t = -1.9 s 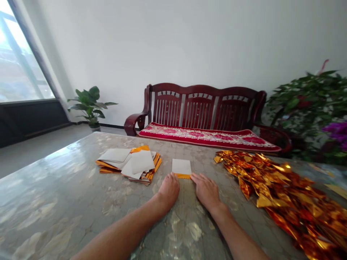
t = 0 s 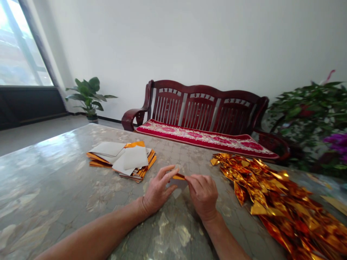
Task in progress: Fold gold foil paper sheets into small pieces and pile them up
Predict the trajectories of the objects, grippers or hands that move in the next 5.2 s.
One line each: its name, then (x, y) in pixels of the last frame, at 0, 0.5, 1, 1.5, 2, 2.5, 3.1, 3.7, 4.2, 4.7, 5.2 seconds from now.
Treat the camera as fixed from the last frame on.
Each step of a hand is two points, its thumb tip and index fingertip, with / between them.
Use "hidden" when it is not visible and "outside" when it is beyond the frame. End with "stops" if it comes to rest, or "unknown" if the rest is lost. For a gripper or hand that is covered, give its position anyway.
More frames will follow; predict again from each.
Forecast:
left hand: (173, 183)/(178, 171) (170, 179)/(177, 176) (167, 182)/(177, 178) (172, 179)/(177, 179) (173, 185)/(173, 187) (171, 180)/(173, 182) (173, 180)/(172, 183) (173, 180)/(172, 184) (174, 181)/(173, 184) (174, 181)/(174, 184) (172, 181)/(171, 182)
right hand: (190, 180)/(186, 178) (186, 182)/(182, 181) (190, 180)/(186, 182) (189, 182)/(185, 182) (182, 187)/(179, 187) (185, 183)/(181, 183) (187, 183)/(183, 184) (185, 183)/(184, 187) stops

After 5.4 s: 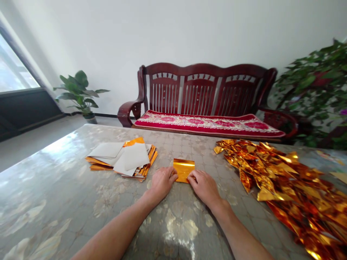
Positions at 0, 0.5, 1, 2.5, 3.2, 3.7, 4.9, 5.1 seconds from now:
gold foil paper sheet with white back: (184, 170) (183, 171) (184, 171) (184, 171) (183, 171) (183, 177) (193, 177) (193, 172)
left hand: (176, 175)/(175, 176) (176, 177)/(175, 175) (178, 178)/(180, 176) (178, 192)/(183, 181) (168, 189)/(175, 179) (175, 202)/(177, 202) (194, 175)/(194, 174) (185, 172)/(190, 174)
right hand: (191, 177)/(191, 180) (191, 177)/(191, 180) (190, 177)/(191, 179) (184, 199)/(182, 180) (192, 198)/(188, 181) (195, 181)/(196, 183) (197, 181)/(196, 174) (205, 178)/(197, 173)

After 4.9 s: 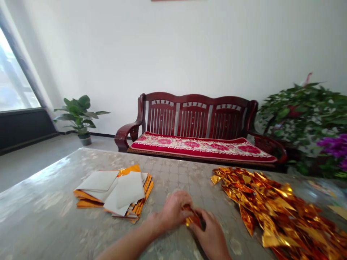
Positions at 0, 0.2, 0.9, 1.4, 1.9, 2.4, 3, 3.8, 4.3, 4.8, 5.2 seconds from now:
gold foil paper sheet with white back: (191, 215) (191, 210) (183, 208) (182, 209) (182, 210) (182, 210) (182, 210) (182, 209) (182, 211) (186, 214) (187, 218)
left hand: (192, 213)/(191, 212) (182, 211)/(188, 213) (175, 218)/(177, 219) (174, 217)/(174, 223) (172, 214)/(169, 217) (172, 212)/(167, 214) (173, 213)/(171, 206) (173, 231)/(180, 218) (169, 234)/(176, 219) (177, 223)/(178, 210) (180, 225)/(182, 207)
right hand: (195, 221)/(194, 212) (203, 218)/(195, 212) (188, 220)/(187, 223) (189, 221)/(188, 225) (189, 218)/(189, 220) (189, 217)/(189, 221) (191, 218)/(189, 215) (191, 231)/(183, 221) (197, 230)/(193, 233) (192, 238)/(189, 244) (189, 237)/(183, 245)

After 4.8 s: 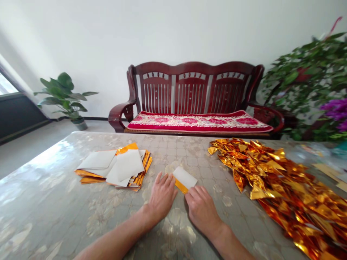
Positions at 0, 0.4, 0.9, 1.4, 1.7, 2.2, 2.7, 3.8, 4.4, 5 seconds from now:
gold foil paper sheet with white back: (184, 181) (185, 183) (183, 189) (180, 188) (179, 189) (178, 188) (177, 188) (181, 185) (178, 182) (178, 182)
left hand: (176, 188)/(176, 178) (178, 189)/(180, 175) (174, 186)/(174, 187) (173, 187)/(174, 186) (172, 182)/(172, 184) (169, 179)/(172, 181) (171, 182)/(174, 180) (176, 186)/(177, 186) (172, 180)/(168, 183) (169, 179)/(168, 182)
right hand: (189, 198)/(187, 202) (186, 197)/(181, 203) (189, 194)/(182, 195) (191, 189)/(183, 188) (190, 188)/(183, 183) (191, 187)/(181, 180) (186, 188)/(182, 184) (186, 191)/(187, 185) (189, 181)/(188, 186) (188, 181)/(188, 186)

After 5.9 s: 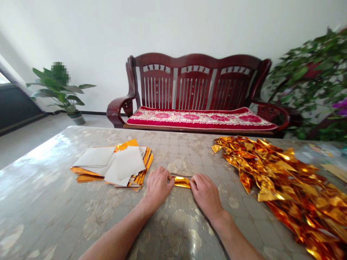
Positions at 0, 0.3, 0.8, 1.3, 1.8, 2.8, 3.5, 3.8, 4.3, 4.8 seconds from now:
left hand: (172, 178)/(170, 181) (171, 178)/(169, 180) (170, 177)/(169, 179) (169, 178)/(168, 176) (179, 186)/(184, 184) (182, 197)/(185, 183) (182, 208)/(184, 191) (180, 201)/(187, 194) (178, 190)/(184, 191) (180, 188)/(184, 190)
right hand: (193, 180)/(192, 185) (193, 180)/(193, 184) (193, 180)/(193, 183) (193, 180)/(193, 183) (192, 180)/(193, 182) (185, 197)/(182, 182) (193, 195)/(192, 177) (194, 188)/(195, 174) (190, 187)/(184, 188) (187, 189)/(185, 190)

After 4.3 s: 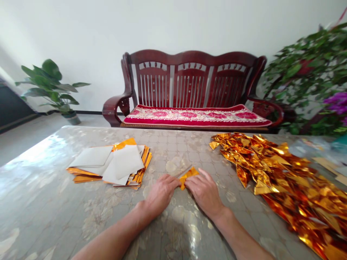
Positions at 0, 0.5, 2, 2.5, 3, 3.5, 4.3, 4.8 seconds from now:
left hand: (177, 187)/(183, 187) (179, 185)/(183, 186) (176, 183)/(179, 183) (174, 180)/(177, 182) (172, 180)/(176, 181) (173, 180)/(175, 182) (174, 178)/(174, 180) (170, 178)/(174, 180)
right hand: (189, 183)/(183, 184) (186, 185)/(184, 186) (184, 182)/(184, 183) (184, 178)/(185, 181) stops

